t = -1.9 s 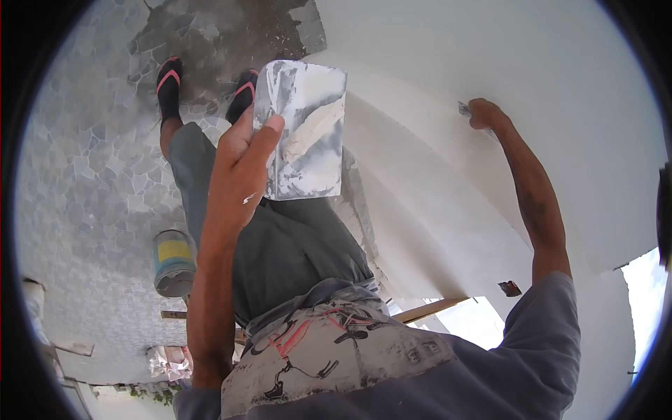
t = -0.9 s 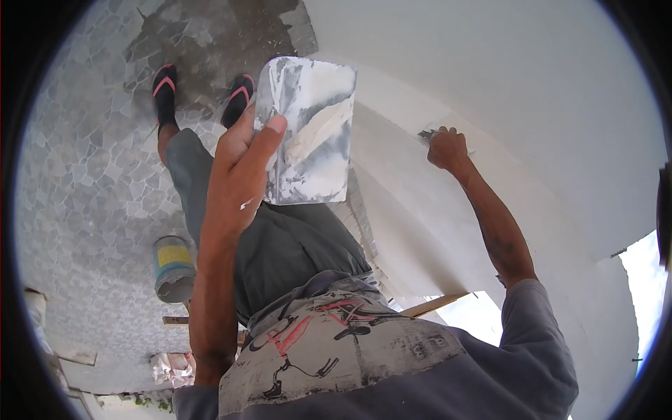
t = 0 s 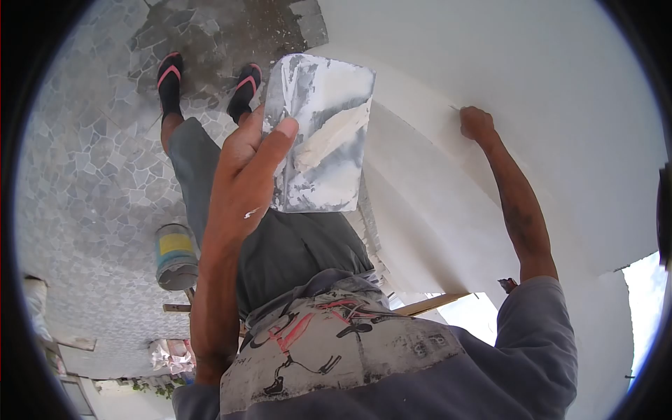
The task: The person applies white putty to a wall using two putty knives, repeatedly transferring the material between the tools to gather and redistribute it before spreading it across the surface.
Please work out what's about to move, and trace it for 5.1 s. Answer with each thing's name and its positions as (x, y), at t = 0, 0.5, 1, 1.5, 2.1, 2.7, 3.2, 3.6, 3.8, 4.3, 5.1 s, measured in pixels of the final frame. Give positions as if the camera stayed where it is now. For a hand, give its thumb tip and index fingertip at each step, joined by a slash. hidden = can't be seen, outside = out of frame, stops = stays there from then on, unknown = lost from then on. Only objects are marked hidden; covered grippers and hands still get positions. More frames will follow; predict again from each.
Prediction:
large silver putty knife: (318, 134) (317, 133) (338, 132) (334, 136) (344, 148) (330, 163) (312, 177) (321, 180) (319, 180) (328, 183) (330, 181)
small dark putty knife: (459, 111) (459, 114) (435, 139) (478, 129) (436, 159) (447, 153) (414, 140) (483, 126) (471, 127) (490, 138) (493, 133)
left hand: (286, 122)/(298, 105) (284, 121)/(295, 98) (303, 118)/(313, 99) (299, 128)/(304, 95) (309, 135)/(319, 107) (292, 153)/(309, 120) (269, 169)/(289, 128) (281, 173)/(297, 133) (278, 173)/(295, 134) (287, 175)/(302, 133) (289, 171)/(306, 137)
right hand: (469, 124)/(466, 119) (470, 125)/(468, 121) (447, 152)/(446, 145) (488, 141)/(486, 138) (445, 174)/(446, 156) (456, 176)/(458, 163) (423, 160)/(424, 157) (488, 140)/(485, 134) (480, 140)/(477, 135) (501, 156)/(495, 145) (501, 149)/(498, 143)

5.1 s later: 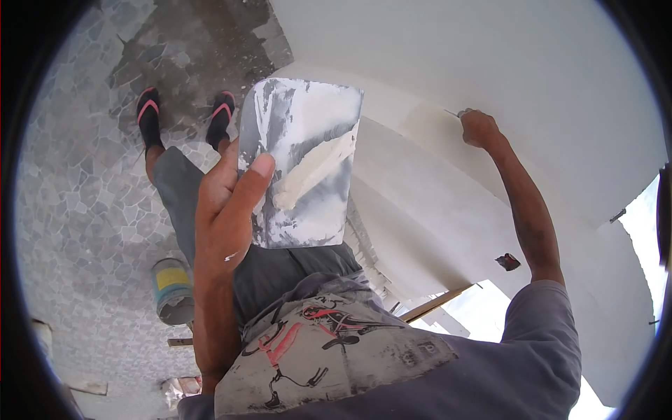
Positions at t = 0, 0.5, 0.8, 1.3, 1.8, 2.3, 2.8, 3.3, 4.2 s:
large silver putty knife: (300, 164) (303, 165) (298, 167) (306, 167) (308, 165) (305, 171) (305, 172) (311, 170) (334, 188)
small dark putty knife: (459, 115) (420, 161) (449, 119) (451, 138) (437, 159) (455, 114) (412, 160) (457, 139) (471, 166)
left hand: (262, 156)/(275, 131) (265, 162)/(277, 132) (259, 166)/(270, 137) (267, 164)/(278, 133) (270, 160)/(279, 128) (268, 168)/(277, 136) (265, 172)/(274, 137) (272, 174)/(276, 137) (298, 185)/(299, 144)
right hand: (470, 130)/(466, 124) (440, 172)/(428, 163) (462, 134)/(459, 128) (467, 159)/(457, 146) (454, 172)/(451, 168) (466, 127)/(463, 122) (431, 171)/(426, 163) (467, 154)/(467, 148) (484, 179)/(483, 176)

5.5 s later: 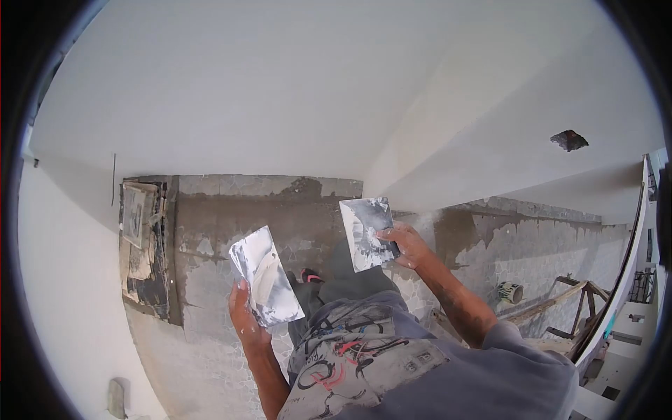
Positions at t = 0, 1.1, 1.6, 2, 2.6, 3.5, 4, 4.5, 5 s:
large silver putty knife: (266, 276) (263, 200) (278, 140) (327, 142) (326, 145) (343, 185) stops
small dark putty knife: (369, 233) (358, 237) (309, 230) (366, 216) (368, 199) (354, 225) (352, 219) (348, 220) (347, 219)
left hand: (240, 281)/(250, 268) (248, 189)/(255, 185) (275, 125)/(285, 128) (325, 134)/(323, 135) (322, 142)/(323, 138) (342, 176)/(352, 179) (338, 179)/(346, 183) stops
right hand: (382, 235)/(375, 232) (366, 240)/(361, 236) (312, 238)/(309, 233) (364, 220)/(364, 217) (364, 202)/(366, 201) (353, 231)/(357, 228) (350, 225)/(355, 220) (345, 226)/(351, 222) (343, 224)/(350, 220)

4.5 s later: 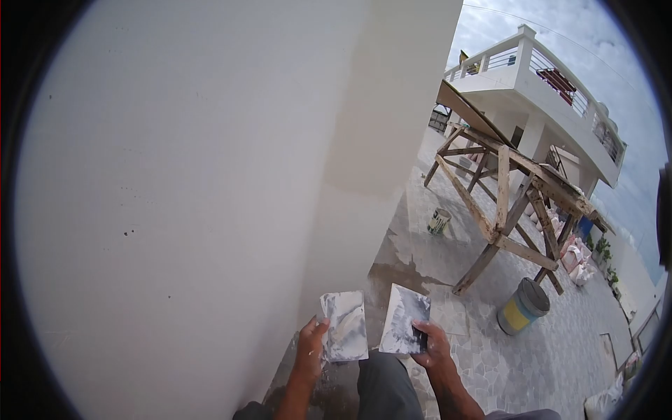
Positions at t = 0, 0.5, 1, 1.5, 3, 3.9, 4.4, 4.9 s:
large silver putty knife: (343, 325) (345, 324) (345, 323) (344, 323) (341, 321) (313, 311) (363, 315) (363, 315)
small dark putty knife: (405, 320) (403, 323) (404, 324) (409, 312) (365, 337) (387, 338) (374, 343) (379, 334)
left hand: (327, 320)/(335, 313) (334, 322)/(338, 315) (334, 319)/(338, 312) (329, 319)/(338, 313) (332, 324)/(338, 316) (304, 321)/(300, 305) (350, 336)/(353, 317) (355, 337)/(357, 316)
right hand: (417, 323)/(406, 317) (413, 328)/(403, 319) (415, 330)/(408, 320) (403, 325)/(398, 307) (378, 349)/(362, 339) (391, 348)/(388, 341) (379, 341)/(373, 338) (384, 329)/(378, 323)

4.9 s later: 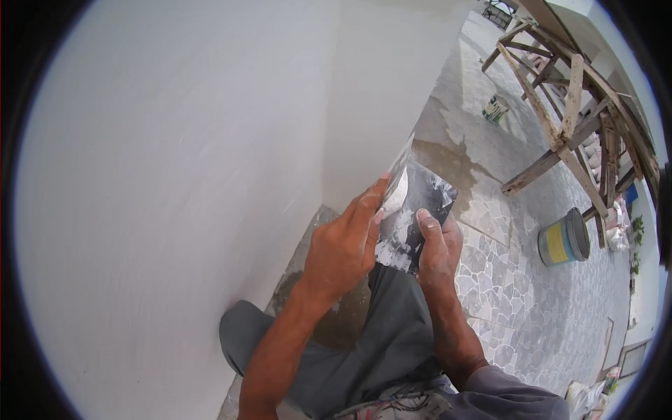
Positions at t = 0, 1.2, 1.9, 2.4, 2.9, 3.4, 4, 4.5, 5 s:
large silver putty knife: (394, 181) (411, 191) (366, 212) (359, 220) (342, 208) stops
small dark putty knife: (416, 217) (431, 211) (493, 157) (398, 226) (440, 218) (376, 213) (373, 207) (415, 18) (364, 3)
left hand: (376, 217)/(383, 180) (369, 239)/(405, 192) (345, 199)/(357, 190) (343, 206)/(357, 206) (321, 194)/(338, 190) (317, 194)/(332, 190) stops
right hand: (424, 212)/(416, 199) (452, 208)/(439, 204) (493, 193)/(497, 160) (400, 245)/(390, 223) (450, 231)/(432, 209) (411, 232)/(367, 223) (422, 207)/(367, 218) (425, 45)/(374, 36) (374, 28)/(345, 24)

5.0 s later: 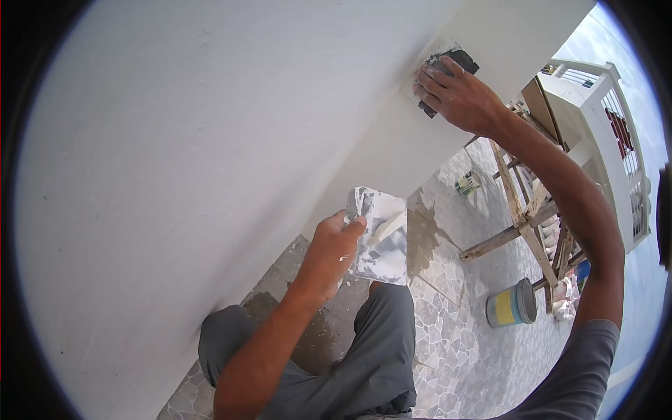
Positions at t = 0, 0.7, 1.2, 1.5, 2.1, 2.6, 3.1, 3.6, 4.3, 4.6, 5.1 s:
small dark putty knife: (441, 78) (436, 74) (447, 89) (464, 108) (476, 124) (478, 114) (495, 121) (471, 142) (480, 147) (497, 104) (498, 81)
right hand: (439, 99)/(419, 86) (434, 97)/(412, 85) (441, 114)/(422, 98) (461, 136)/(442, 115) (469, 146)/(452, 126) (476, 139)/(459, 119) (490, 134)/(482, 107) (464, 158)/(454, 136) (476, 161)/(466, 135) (490, 118)/(485, 90) (493, 94)/(489, 65)

